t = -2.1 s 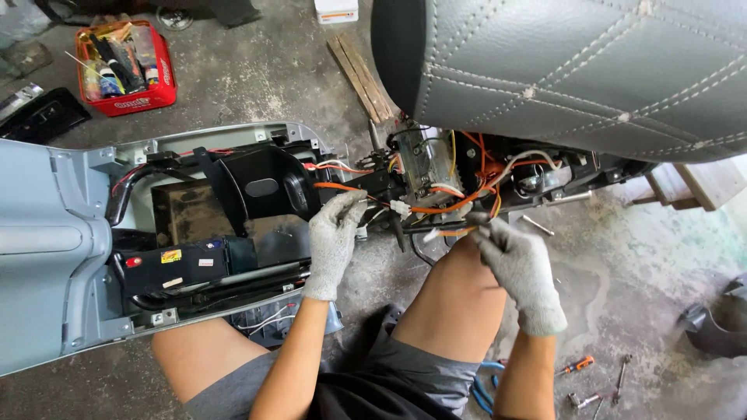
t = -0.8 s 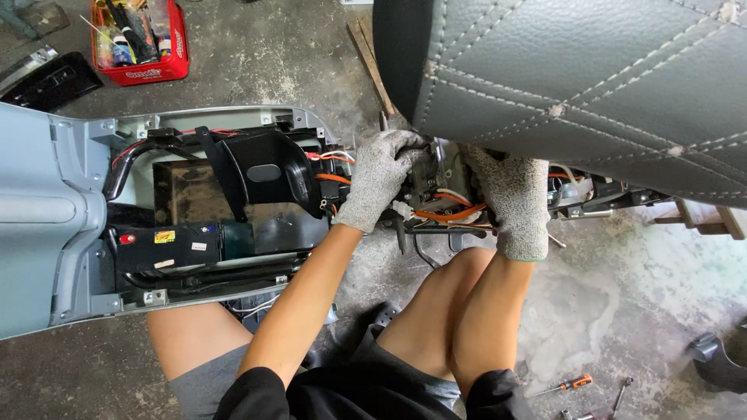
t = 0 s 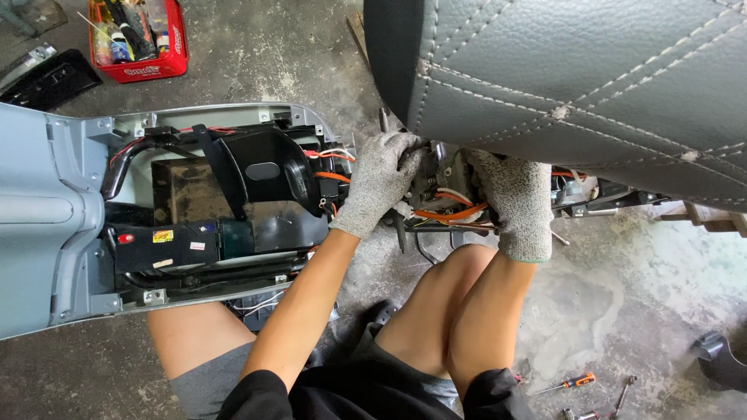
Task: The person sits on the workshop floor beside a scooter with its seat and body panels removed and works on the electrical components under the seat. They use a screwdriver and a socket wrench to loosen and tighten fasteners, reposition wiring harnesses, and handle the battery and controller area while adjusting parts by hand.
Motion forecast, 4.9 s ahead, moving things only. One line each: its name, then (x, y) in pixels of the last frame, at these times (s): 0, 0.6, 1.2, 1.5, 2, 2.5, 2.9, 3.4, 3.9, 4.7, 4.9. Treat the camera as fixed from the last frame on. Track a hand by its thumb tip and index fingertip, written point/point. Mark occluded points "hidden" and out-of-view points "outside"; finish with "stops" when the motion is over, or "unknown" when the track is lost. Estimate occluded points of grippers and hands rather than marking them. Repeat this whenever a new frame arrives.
T-handle socket wrench with black grip: (490, 212) (490, 210) (490, 214) (490, 215) (490, 218) (492, 220) (491, 221) (467, 232) (364, 183) (357, 149) (355, 145)
left hand: (417, 157)/(415, 139) (420, 151)/(417, 137) (419, 148)/(417, 139) (422, 146)/(416, 140) (424, 150)/(420, 141) (423, 156)/(422, 138) (426, 153)/(419, 143) (376, 217)/(383, 204) (334, 207)/(327, 182) (314, 137)/(320, 150) (314, 130)/(322, 145)
right hand: (470, 146)/(482, 131) (470, 146)/(481, 131) (470, 146)/(479, 130) (472, 148)/(483, 131) (473, 149)/(485, 131) (475, 148)/(488, 131) (475, 149)/(488, 131) (491, 173)/(468, 187) (409, 153)/(383, 151) (394, 138)/(374, 133) (393, 135)/(376, 135)

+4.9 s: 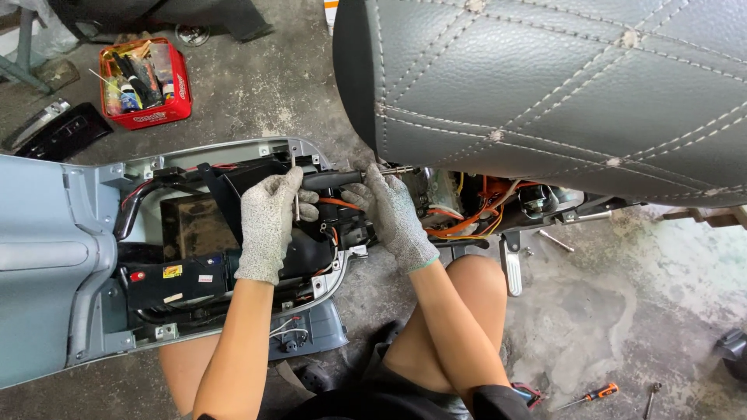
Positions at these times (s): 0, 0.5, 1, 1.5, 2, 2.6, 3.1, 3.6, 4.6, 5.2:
T-handle socket wrench with black grip: (338, 178) (337, 175) (339, 173) (343, 174) (349, 181) (344, 180) (345, 173) (353, 182) (354, 174) (338, 211)
left hand: (296, 169)/(306, 182) (297, 160)/(301, 178) (299, 159)/(305, 175) (304, 194)/(308, 185) (267, 197)/(299, 230) (281, 185)/(326, 215) (300, 193)/(316, 172) (263, 224)/(280, 226) (309, 192)/(337, 181) (269, 236)/(306, 250)
right hand: (375, 165)/(360, 167) (375, 167)/(361, 168) (376, 163)/(363, 166) (393, 165)/(376, 160) (389, 179)/(392, 162) (390, 172)/(393, 163) (401, 169)/(385, 155) (387, 191)/(391, 167) (401, 172)/(394, 165) (377, 185)/(375, 171)

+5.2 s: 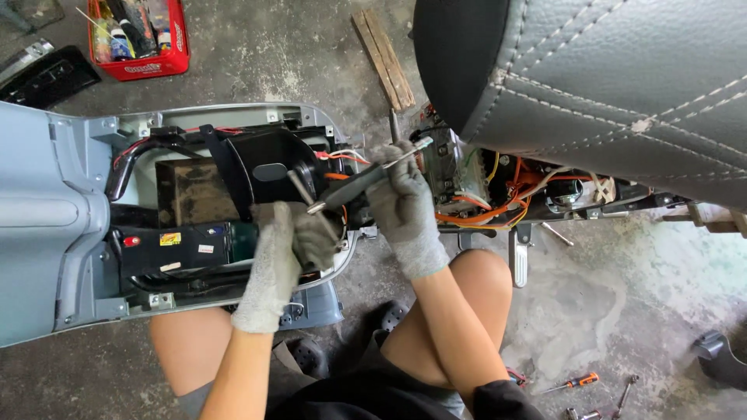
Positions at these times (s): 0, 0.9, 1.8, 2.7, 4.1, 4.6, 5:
T-handle socket wrench with black grip: (360, 183) (359, 129) (366, 134) (372, 131) (367, 136) (362, 146) (352, 152)
left hand: (287, 204)/(324, 222) (346, 151)/(345, 123) (339, 134)/(351, 114) (319, 124)/(353, 159) (305, 189)/(297, 162) (311, 169)/(331, 134) (293, 137)/(318, 182)
right hand: (405, 158)/(403, 143) (399, 133)/(390, 127) (407, 147)/(400, 136) (395, 133)/(387, 105) (415, 129)/(387, 114) (402, 132)/(383, 121) (390, 148)/(377, 129)

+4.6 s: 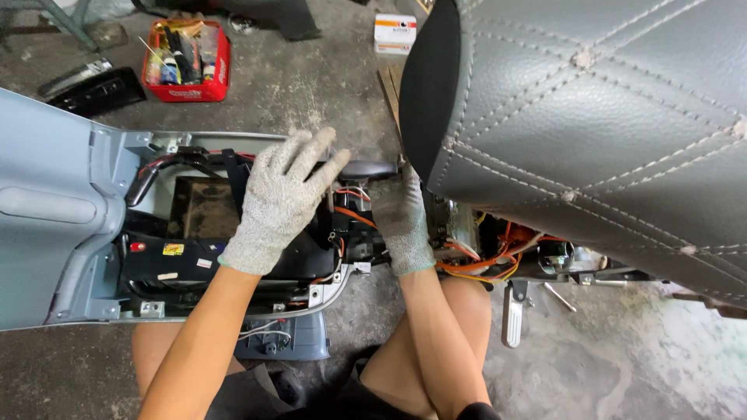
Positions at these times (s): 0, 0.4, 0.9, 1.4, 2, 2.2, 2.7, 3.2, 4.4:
T-handle socket wrench with black grip: (371, 170) (363, 175) (357, 180) (364, 169) stops
left hand: (322, 184)/(343, 155) (311, 156)/(328, 198) (303, 192)/(313, 157) (318, 159)/(329, 188) (333, 189)/(323, 174) (325, 162)/(330, 195) (313, 186)/(327, 155) (302, 160)/(315, 180) (313, 172)/(311, 133)
right hand: (410, 164)/(395, 152) (399, 176)/(388, 158) (393, 187)/(384, 175) (395, 174)/(386, 164) (397, 168)/(386, 163) (399, 172)/(388, 157) (395, 170)/(388, 165) (409, 168)/(396, 158) (403, 163)/(393, 153)

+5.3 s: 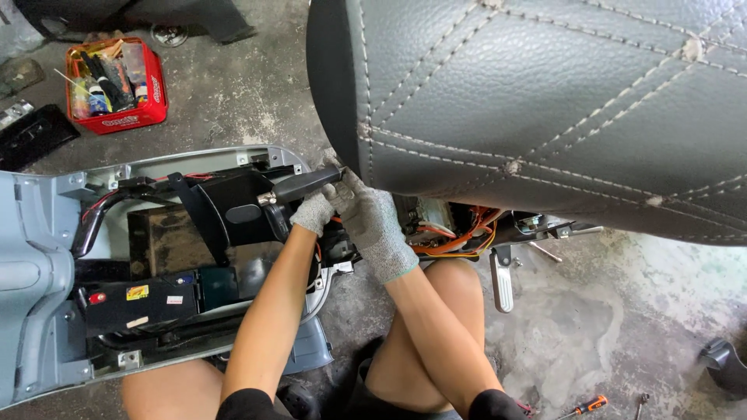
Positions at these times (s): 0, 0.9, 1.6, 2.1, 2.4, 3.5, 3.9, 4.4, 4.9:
T-handle socket wrench with black grip: (306, 184) (278, 187) (271, 204) (276, 229) (290, 249) (283, 279) (291, 257) (306, 165) (317, 156)
left hand: (338, 191)/(332, 172) (304, 186)/(298, 171) (316, 158)/(318, 138) (272, 270)/(245, 228) (265, 273)/(280, 252) (255, 307)/(274, 290) (265, 275)/(281, 260) (273, 171)/(281, 164) (283, 155)/(289, 150)
right hand: (352, 180)/(342, 164) (337, 173)/(318, 161) (322, 185)/(306, 176) (308, 202)/(293, 196) (305, 234)/(300, 222) (398, 121)/(391, 108) (414, 128)/(420, 108) (415, 162)/(401, 135) (415, 171)/(405, 139)

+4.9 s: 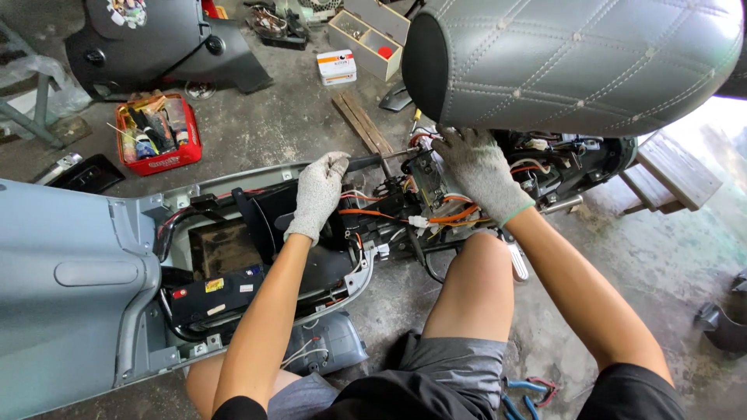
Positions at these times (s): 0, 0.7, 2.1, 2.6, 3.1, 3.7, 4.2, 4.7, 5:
T-handle socket wrench with black grip: (369, 161) (389, 148) (387, 150) (377, 156) (379, 161) (370, 162) (377, 156) (369, 162) (379, 162)
left hand: (345, 161)/(345, 159) (347, 157)/(379, 139) (354, 161)/(368, 141) (336, 159)/(358, 181) (350, 171)/(365, 157) (322, 166)/(348, 195) (353, 166)/(363, 149) (299, 173)/(311, 181) (354, 161)/(366, 172)
right hand: (444, 166)/(435, 143) (410, 143)/(396, 139) (413, 136)/(396, 140) (400, 149)/(396, 138) (409, 151)/(392, 146) (404, 152)/(393, 147) (403, 154)/(385, 144) (399, 157)/(391, 149) (392, 163)/(381, 153)

